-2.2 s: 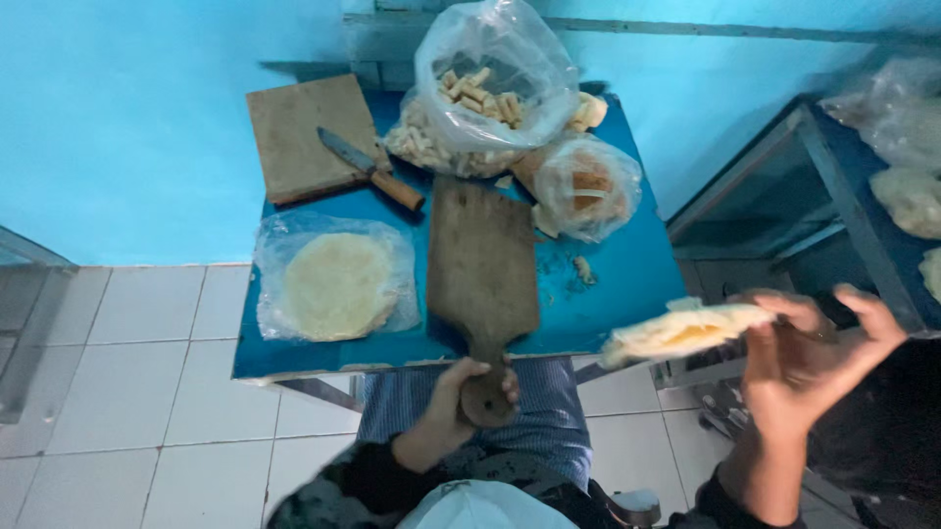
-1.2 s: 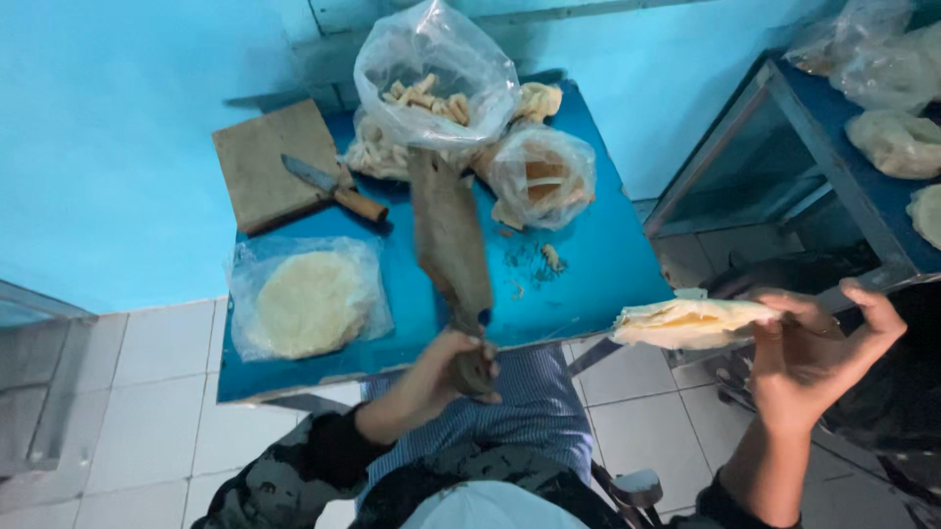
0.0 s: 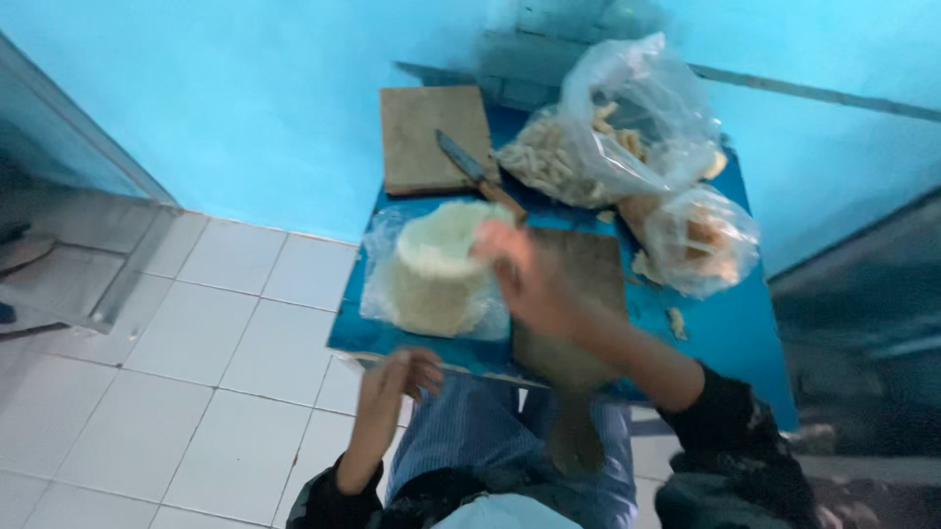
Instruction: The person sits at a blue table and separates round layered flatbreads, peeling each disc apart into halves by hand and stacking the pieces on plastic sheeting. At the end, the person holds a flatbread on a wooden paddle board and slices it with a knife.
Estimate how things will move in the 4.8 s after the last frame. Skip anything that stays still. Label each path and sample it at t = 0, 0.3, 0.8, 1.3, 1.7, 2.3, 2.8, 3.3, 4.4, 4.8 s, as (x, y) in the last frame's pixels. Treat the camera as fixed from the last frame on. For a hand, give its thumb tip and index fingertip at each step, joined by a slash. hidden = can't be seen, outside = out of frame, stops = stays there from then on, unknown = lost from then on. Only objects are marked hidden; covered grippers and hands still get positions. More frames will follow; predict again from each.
small stack of round flatbreads: (448, 242) (439, 270) (427, 271) (437, 270) stops
layered round flatbread: hidden hidden hidden (423, 264) (449, 254) (497, 226) (558, 325) (576, 337) (580, 364) (568, 362)
left hand: (404, 352)/(433, 362) (376, 343)/(381, 333) (402, 323)/(393, 309) (417, 323)/(403, 306) (427, 329)/(424, 311) (425, 338)/(457, 312) (496, 338)/(550, 324) (566, 367)/(569, 336) (576, 366)/(578, 346) (566, 343)/(560, 329)
right hand: (495, 262)/(477, 245) (463, 343)/(427, 282) (436, 297)/(422, 254) (440, 284)/(435, 245) (483, 234)/(486, 199) (548, 262)/(528, 253) (557, 401)/(590, 363) (606, 351)/(624, 314) (582, 362)/(619, 304) (590, 354)/(616, 306)

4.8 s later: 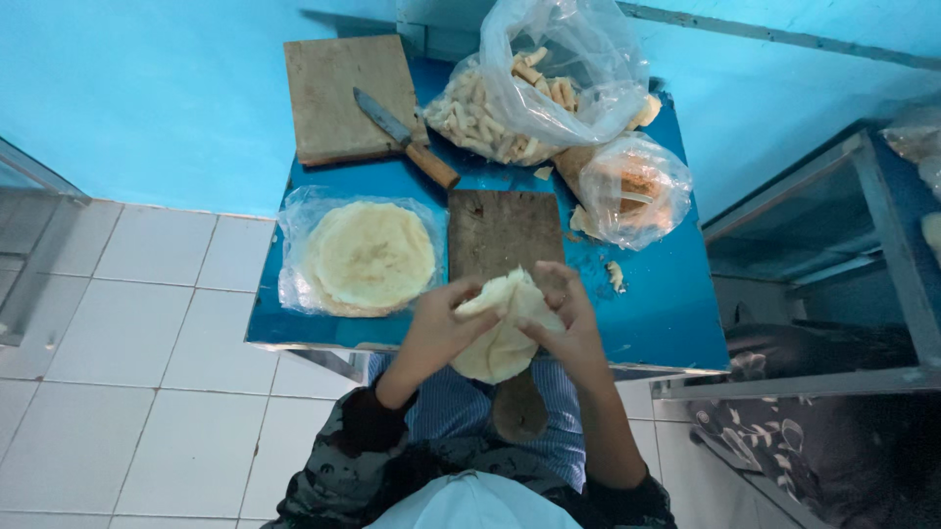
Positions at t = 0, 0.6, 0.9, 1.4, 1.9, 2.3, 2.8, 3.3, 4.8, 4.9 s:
layered round flatbread: (500, 329) (411, 276) (392, 262) (392, 262) (392, 262) (405, 269) (408, 268) (458, 271) (491, 318) (491, 325)
thin flatbread sheet: hidden (586, 306) (545, 378) (523, 207) (507, 238) (503, 254) stops
left hand: (495, 311)/(490, 297) (397, 238)/(380, 243) (515, 350)/(525, 289) (482, 238)/(489, 237) (462, 267)/(472, 251) (372, 275)/(345, 258) (369, 259)/(357, 255) (467, 311)/(457, 288) (488, 340)/(484, 335) (477, 334)/(477, 324)
right hand: (520, 320)/(544, 268) (598, 302)/(633, 263) (563, 365)/(564, 308) (551, 248)/(553, 227) (540, 301)/(536, 280) (471, 452)/(478, 388) (467, 447)/(471, 392) (468, 331)/(500, 286) (507, 336)/(542, 287) (511, 327)/(545, 286)

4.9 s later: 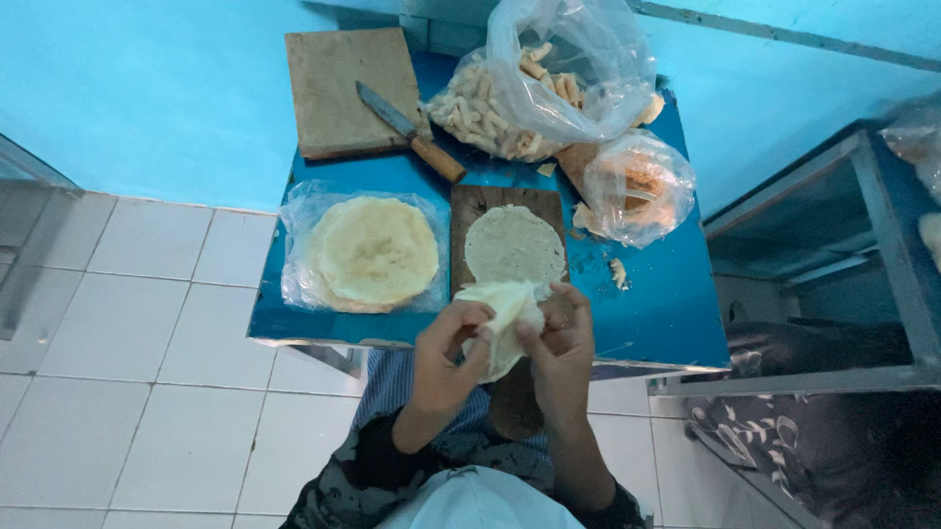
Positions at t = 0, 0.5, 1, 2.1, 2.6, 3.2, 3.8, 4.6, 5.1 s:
layered round flatbread: (501, 323) (501, 332) (506, 344) (409, 293) (379, 253) (379, 253) (379, 253) (456, 317) (520, 325)
thin flatbread sheet: hidden hidden hidden (619, 322) (521, 386) (520, 232) (521, 247) (518, 256) (518, 256)
left hand: (487, 333)/(487, 323) (490, 329)/(487, 301) (510, 364)/(509, 346) (385, 263)/(388, 245) (520, 377)/(539, 337) (476, 256)/(480, 254) (473, 273)/(476, 255) (432, 277)/(439, 269) (508, 322)/(510, 320)
right hand: (521, 326)/(554, 285) (517, 325)/(548, 281) (518, 356)/(554, 277) (653, 314)/(696, 296) (560, 365)/(564, 305) (561, 271)/(554, 255) (579, 296)/(559, 269) (503, 322)/(533, 275) (540, 326)/(586, 287)

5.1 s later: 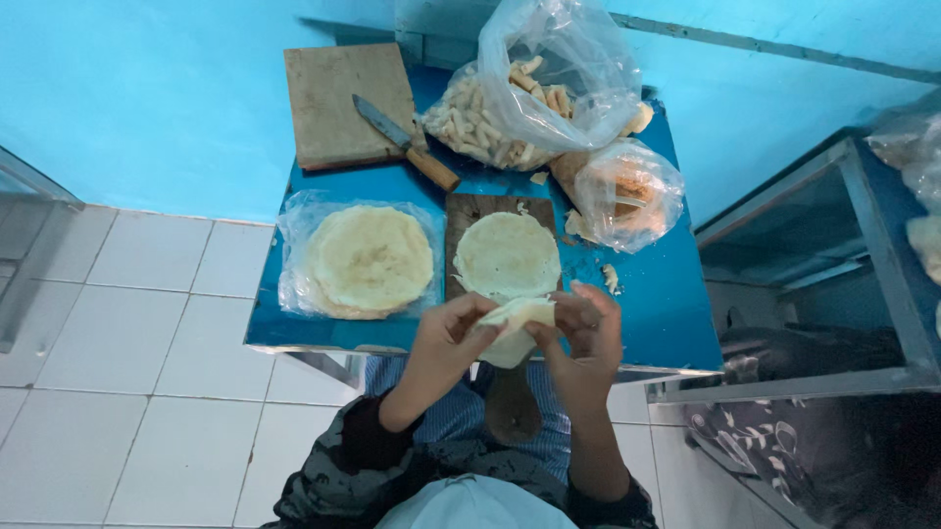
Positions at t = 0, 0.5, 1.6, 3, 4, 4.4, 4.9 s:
layered round flatbread: (512, 328) (518, 354) (530, 369) (383, 261) (371, 252) stops
thin flatbread sheet: hidden hidden hidden (579, 345) (511, 270) (513, 268) (511, 262)
left hand: (498, 324)/(501, 322) (508, 338)/(518, 335) (534, 369)/(522, 350) (424, 252)/(388, 206) (489, 247)/(489, 227) (490, 236)/(484, 233) (486, 230)/(483, 209)
right hand: (530, 328)/(575, 288) (520, 356)/(567, 321) (536, 372)/(578, 324) (608, 349)/(628, 317) (538, 246)/(542, 207) (540, 241)/(544, 204) (542, 236)/(554, 197)

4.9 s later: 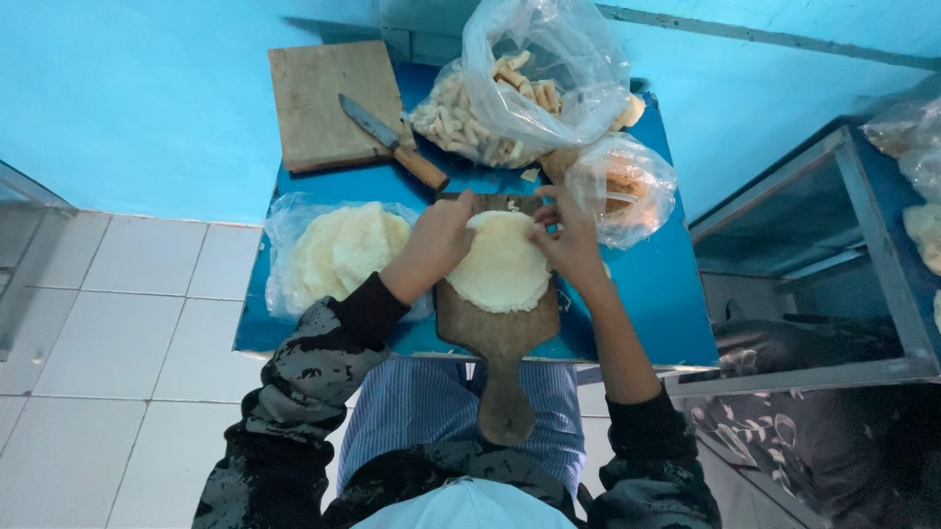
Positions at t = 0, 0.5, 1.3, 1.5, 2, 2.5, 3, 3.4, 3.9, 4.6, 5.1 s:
layered round flatbread: (353, 254) (351, 253) (459, 357) (501, 372) (498, 371) (521, 363) (488, 399) (501, 389) (492, 402) (435, 347) (349, 263)
thin flatbread sheet: (498, 262) (498, 284) stops
thin flatbread sheet: hidden hidden hidden hidden hidden hidden hidden hidden hidden (526, 414) (602, 454)
left hand: (472, 230)/(468, 209) (429, 259)/(423, 241) (442, 329)/(452, 312) (473, 364)/(480, 356) (503, 346)/(499, 335) (495, 355)/(492, 347) (475, 359)/(483, 362) (492, 374)/(496, 374) (500, 420)/(482, 380) (393, 331)/(395, 325) (398, 268)/(366, 243)
right hand: (530, 234)/(540, 194) (528, 296)/(518, 261) (473, 367)/(511, 321) (537, 348)/(574, 305) (511, 396)/(550, 361) (566, 355)/(587, 333) (518, 375)/(522, 316) (526, 396)/(565, 356) (506, 416)/(534, 354) (575, 368)/(604, 332) (602, 378)/(636, 335)

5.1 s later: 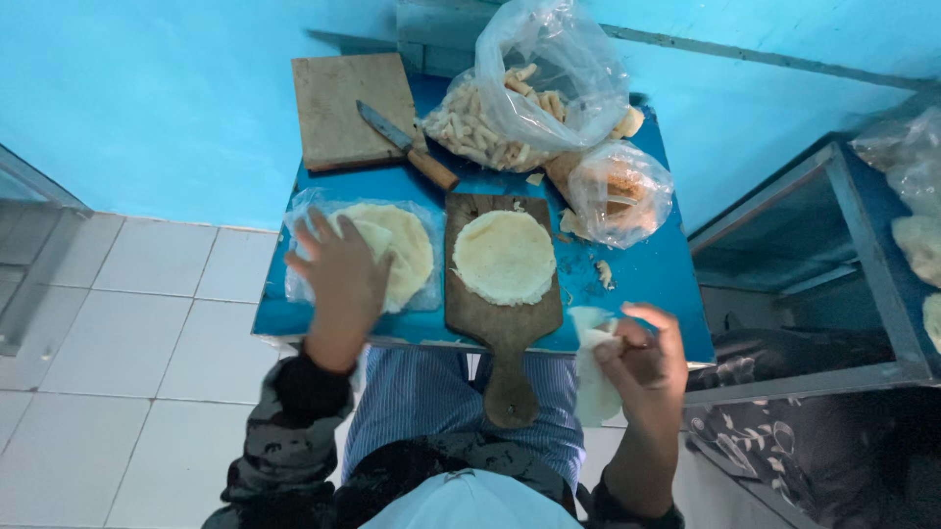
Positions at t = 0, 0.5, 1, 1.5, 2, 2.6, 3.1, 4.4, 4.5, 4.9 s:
layered round flatbread: (368, 247) (370, 249) (370, 249) (388, 253) (414, 284) (511, 280) (508, 251) stops
thin flatbread sheet: (595, 364) (552, 224) (531, 220) (528, 233) (528, 233) (528, 233) hidden hidden hidden hidden
left hand: (413, 251)/(385, 227) (510, 226)/(502, 219) (471, 263)/(475, 261) (401, 234)/(408, 218) (426, 275)/(421, 255) (501, 250)/(499, 246) (496, 206)/(495, 199) (374, 243)/(372, 243) (374, 238)/(376, 241) (391, 243)/(395, 244)
right hand: (599, 350)/(630, 310) (574, 228)/(601, 185) (543, 270)/(538, 262) (561, 284)/(553, 269) (508, 314)/(525, 252) (558, 268)/(569, 213) (546, 229)/(557, 190) (437, 265)/(441, 232) (422, 268)/(431, 226) (417, 265)/(432, 222)

